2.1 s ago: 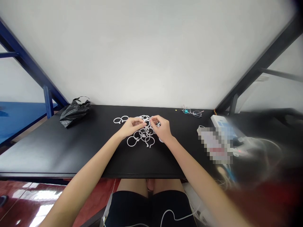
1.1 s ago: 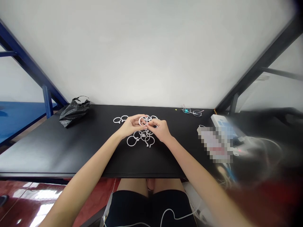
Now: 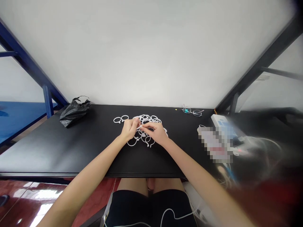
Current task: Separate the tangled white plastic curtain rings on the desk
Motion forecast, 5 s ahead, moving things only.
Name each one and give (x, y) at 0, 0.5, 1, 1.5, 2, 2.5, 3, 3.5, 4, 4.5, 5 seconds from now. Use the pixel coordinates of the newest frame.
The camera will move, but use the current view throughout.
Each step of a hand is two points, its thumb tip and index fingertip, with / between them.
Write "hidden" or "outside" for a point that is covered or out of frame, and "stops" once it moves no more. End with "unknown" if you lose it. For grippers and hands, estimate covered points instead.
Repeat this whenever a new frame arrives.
white plastic curtain ring: (139, 127) (139, 127) (140, 126) (130, 118) (116, 117) (117, 116) (118, 116) stops
white plastic curtain ring: hidden hidden hidden (138, 133) (138, 133) (142, 126) (141, 119) (143, 120) (141, 123) (126, 119) (126, 119)
left hand: (137, 117)/(140, 127) (139, 116)/(141, 128) (139, 118)/(141, 130) (129, 108)/(131, 119) (108, 111)/(115, 113) (99, 107)/(105, 111) (128, 115)/(125, 118) (143, 119)/(144, 122) (142, 119)/(140, 127) (132, 119)/(128, 120) (132, 119)/(128, 120)
right hand: (141, 128)/(140, 129) (141, 128)/(141, 128) (141, 127)/(141, 128) (140, 132)/(141, 131) (139, 137)/(140, 138) (141, 129)/(141, 130) (147, 123)/(146, 123) (145, 123)/(143, 123) (143, 124)/(142, 126) (137, 138)/(137, 135) (138, 135)/(139, 137)

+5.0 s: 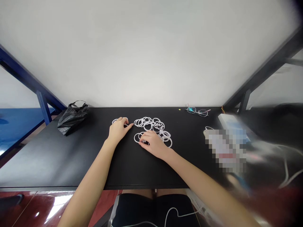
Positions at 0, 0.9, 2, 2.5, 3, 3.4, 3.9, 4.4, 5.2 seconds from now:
white plastic curtain ring: (138, 138) (142, 127) (144, 131) (144, 130) (144, 130) (138, 129) (135, 124) (125, 122) (125, 123)
left hand: (132, 124)/(128, 125) (145, 124)/(145, 124) (145, 127)/(143, 135) (146, 126)/(143, 134) (146, 128)/(142, 134) (146, 125)/(140, 135) (141, 119)/(141, 126) (126, 119)/(129, 119) (136, 119)/(139, 119)
right hand: (139, 143)/(141, 145) (146, 132)/(144, 132) (146, 132)/(145, 131) (147, 131)/(149, 137) (147, 131)/(150, 138) (147, 131)/(149, 138) (140, 141)/(144, 141) (142, 140)/(142, 142) (145, 133)/(144, 134)

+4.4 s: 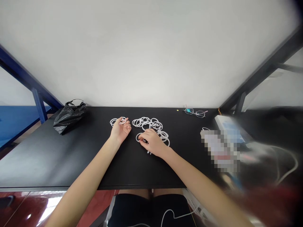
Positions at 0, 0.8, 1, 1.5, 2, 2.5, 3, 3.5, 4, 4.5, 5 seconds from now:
white plastic curtain ring: (140, 137) (144, 136) (143, 134) (144, 126) (141, 126) (141, 125) (141, 125) (140, 124) (139, 125) (138, 124) (120, 119)
left hand: (124, 118)/(127, 118) (135, 119)/(137, 119) (142, 124)/(143, 124) (146, 130)/(146, 128) (145, 126)/(145, 125) (139, 120)/(140, 122) (146, 126)/(147, 124) (144, 124)/(146, 126) (144, 124)/(143, 125) (143, 124)/(142, 126) (125, 121)/(122, 119)
right hand: (140, 140)/(140, 142) (143, 133)/(142, 134) (144, 131)/(143, 132) (146, 129)/(144, 127) (147, 128)/(144, 127) (145, 130)/(144, 127) (147, 127)/(146, 127) (147, 126)/(144, 125) (146, 127)/(144, 127) (146, 127)/(144, 127) (150, 123)/(147, 124)

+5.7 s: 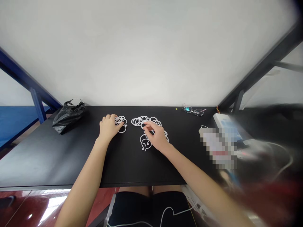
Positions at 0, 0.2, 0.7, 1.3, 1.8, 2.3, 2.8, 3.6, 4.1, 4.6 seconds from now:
white plastic curtain ring: (144, 139) (144, 139) (144, 137) (144, 132) (145, 128) (149, 124) (153, 120) (154, 122) stops
white plastic curtain ring: (147, 144) (147, 144) (147, 144) (145, 141) (144, 131) (141, 128) (138, 128) (136, 123) (138, 127) hidden
left hand: (123, 122)/(118, 119) (123, 122)/(118, 119) (137, 126)/(138, 124) (144, 132)/(144, 132) (149, 137)/(148, 133) (145, 126)/(144, 132) (141, 123)/(139, 132) (139, 126)/(140, 121) (140, 129)/(141, 129) (142, 127)/(141, 129)
right hand: (146, 128)/(143, 124) (146, 128)/(142, 125) (143, 133)/(140, 132) (146, 129)/(142, 129) (148, 126)/(145, 125) (151, 123)/(148, 121) (156, 119)/(155, 118) (154, 120)/(153, 120) stops

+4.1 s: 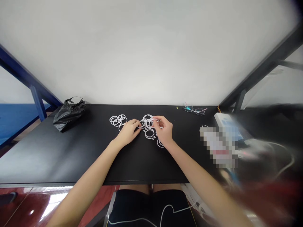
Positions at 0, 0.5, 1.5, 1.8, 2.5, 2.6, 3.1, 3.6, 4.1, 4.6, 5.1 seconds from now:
white plastic curtain ring: (154, 122) (154, 122) (155, 123) (152, 122) (146, 123) (145, 123) (144, 125) (143, 126) (140, 123) (124, 122) (124, 123)
left hand: (141, 128)/(142, 128) (143, 126)/(141, 127) (147, 132)/(146, 129) (145, 128)/(145, 125) (146, 125)/(148, 122) (144, 122)/(146, 121) (143, 121)/(146, 122) (144, 121)/(145, 128) (141, 120)/(141, 124) (129, 120)/(125, 120) (134, 119)/(132, 119)
right hand: (154, 120)/(152, 119) (154, 120)/(153, 119) (154, 121)/(153, 119) (152, 121)/(152, 120) (148, 121)/(149, 120) (147, 122)/(148, 121) (146, 125)/(146, 127) (144, 126)/(142, 126) (144, 126)/(143, 124) (144, 127)/(143, 125) (139, 139)/(138, 136)

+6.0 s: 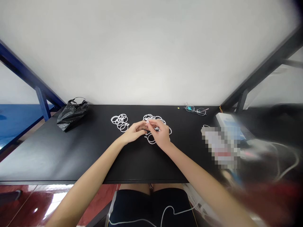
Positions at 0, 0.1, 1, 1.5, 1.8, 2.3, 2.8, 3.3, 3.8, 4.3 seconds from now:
white plastic curtain ring: (147, 125) (147, 126) (146, 125) (145, 127) (146, 126) (145, 128) (127, 119) (124, 119) (125, 120) (122, 119)
white plastic curtain ring: hidden hidden hidden hidden hidden hidden hidden (148, 135) (147, 134) (145, 128)
left hand: (148, 132)/(152, 125) (149, 133)/(152, 125) (148, 132)/(149, 122) (149, 133)/(152, 123) (150, 133)/(154, 124) (151, 133)/(154, 126) (128, 120)/(129, 114) (126, 121)/(125, 117) (130, 119)/(130, 117) (146, 130)/(151, 124)
right hand: (148, 124)/(147, 122) (149, 124)/(147, 122) (144, 130)/(145, 131) (148, 127)/(147, 126) (147, 126)/(146, 125) (148, 126)/(146, 127) (147, 127)/(144, 125) (143, 132)/(142, 130) (145, 135)/(141, 134) (148, 128)/(142, 132)

